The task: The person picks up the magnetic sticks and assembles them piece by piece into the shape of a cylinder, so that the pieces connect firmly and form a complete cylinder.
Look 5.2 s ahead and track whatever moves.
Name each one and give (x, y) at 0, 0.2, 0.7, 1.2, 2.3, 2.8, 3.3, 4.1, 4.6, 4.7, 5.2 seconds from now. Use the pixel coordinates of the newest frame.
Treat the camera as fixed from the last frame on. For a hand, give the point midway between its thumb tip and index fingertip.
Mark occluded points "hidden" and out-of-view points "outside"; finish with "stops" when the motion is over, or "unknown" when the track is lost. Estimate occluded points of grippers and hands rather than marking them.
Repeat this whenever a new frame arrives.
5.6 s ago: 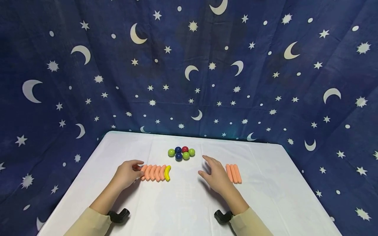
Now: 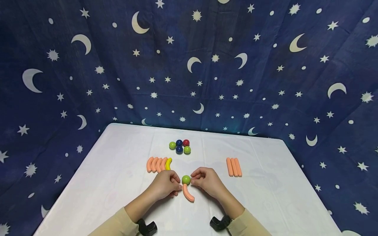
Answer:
curved pink magnetic stick: (187, 194) (187, 194) (187, 195) (193, 192) (200, 186) stops
green magnetic ball: (186, 180) (185, 180) (184, 181) (184, 182) (190, 192) stops
curved pink magnetic stick: (149, 164) (149, 164) (149, 164) (149, 164) (149, 164) (149, 164) (149, 164) (148, 166) (149, 167) (151, 168) (168, 181)
left hand: (182, 187) (181, 182) (185, 184) (186, 185) (187, 197) (164, 176) (150, 161) (148, 162) (150, 161) (152, 163) (169, 175)
right hand: (192, 181) (191, 181) (195, 180) (202, 185) stops

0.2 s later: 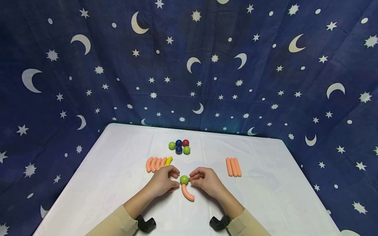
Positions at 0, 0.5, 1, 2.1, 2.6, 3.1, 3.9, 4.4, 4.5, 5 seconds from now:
curved pink magnetic stick: (186, 193) (187, 195) (193, 192) (199, 186) stops
green magnetic ball: (184, 180) (184, 181) (183, 182) (190, 192) stops
curved pink magnetic stick: (148, 164) (148, 164) (148, 164) (148, 164) (148, 164) (148, 164) (147, 166) (148, 167) (151, 168) (167, 181)
left hand: (181, 182) (185, 184) (185, 185) (186, 197) (164, 176) (149, 161) (148, 162) (150, 161) (152, 163) (169, 175)
right hand: (191, 181) (194, 180) (201, 185) stops

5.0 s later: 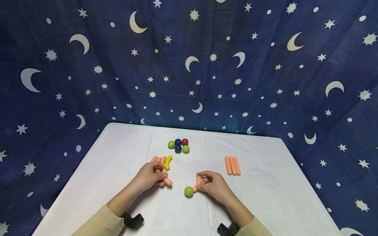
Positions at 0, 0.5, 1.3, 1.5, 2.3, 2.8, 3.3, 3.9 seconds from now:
curved pink magnetic stick: (165, 180) (178, 185) stops
left hand: (168, 174) (179, 180) stops
right hand: (198, 182) (198, 182) (197, 182) (197, 182) (198, 164) (193, 151) (188, 149) (186, 151)

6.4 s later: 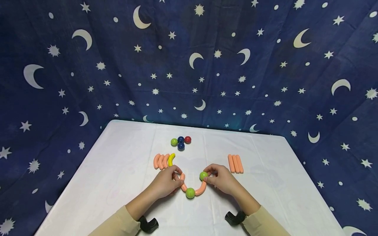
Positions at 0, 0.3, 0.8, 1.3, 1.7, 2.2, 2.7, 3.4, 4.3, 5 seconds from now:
curved pink magnetic stick: (202, 189) (202, 190) (201, 193) (198, 194) (192, 192) (188, 194) stops
green magnetic ball: (190, 193) (190, 194) (188, 195) (186, 193) (182, 186) (178, 183) stops
curved pink magnetic stick: (183, 184) (183, 184) (182, 182) (182, 180) (183, 174) stops
green magnetic ball: (203, 176) (204, 177) (205, 180) (204, 182) (203, 184) (200, 190) stops
red magnetic ball: (188, 140) (188, 140) (188, 140) (188, 140) (188, 140) (188, 140) (188, 140) (188, 140) (191, 144) (196, 161)
right hand: (204, 177) (205, 178) (205, 182) (205, 183) (204, 185) (202, 189) (201, 162) (193, 140) (191, 144) (197, 162)

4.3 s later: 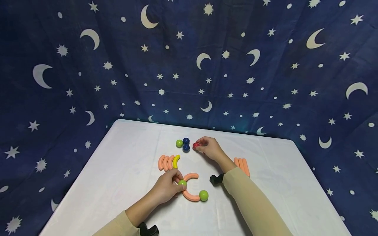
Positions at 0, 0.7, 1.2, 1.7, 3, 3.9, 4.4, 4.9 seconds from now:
green magnetic ball: (204, 195) (204, 195) (204, 195) (204, 195) (204, 195) (205, 192) (207, 190) (207, 187)
red magnetic ball: (196, 146) (201, 163) (203, 175) (203, 175) (202, 175) (202, 175) (200, 175) (195, 173)
left hand: (185, 186) (186, 185) (186, 186) (186, 186) (187, 184) (189, 177) (189, 184) (187, 186)
right hand: (197, 146) (203, 164) (204, 175) (204, 176) (204, 177) (204, 176) (203, 175) (204, 172)

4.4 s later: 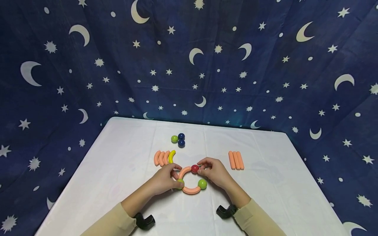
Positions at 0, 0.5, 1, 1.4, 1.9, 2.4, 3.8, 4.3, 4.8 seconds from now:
curved pink magnetic stick: (192, 191) (192, 190) (194, 188) (197, 189) (199, 186) (201, 181) (201, 174) stops
green magnetic ball: (180, 184) (180, 185) (181, 185) (185, 188) (188, 190) (192, 189) (206, 187) (207, 184) (208, 184)
curved pink magnetic stick: (184, 171) (181, 172) (181, 172) (181, 175) (181, 179) (182, 181) (194, 193) (197, 192) (197, 192)
green magnetic ball: (203, 184) (202, 180) (201, 178) (202, 176) (201, 173) (199, 168) (192, 170) stops
red magnetic ball: (195, 169) (190, 167) (190, 166) (189, 168) (186, 168) (184, 168) (183, 184) stops
left hand: (184, 179) (183, 181) (183, 181) (184, 185) (181, 171) (185, 170) (179, 181) (157, 158) (156, 159)
right hand: (199, 169) (199, 167) (206, 175) (205, 177) (204, 174) (204, 168) (206, 188) (207, 185) (207, 185)

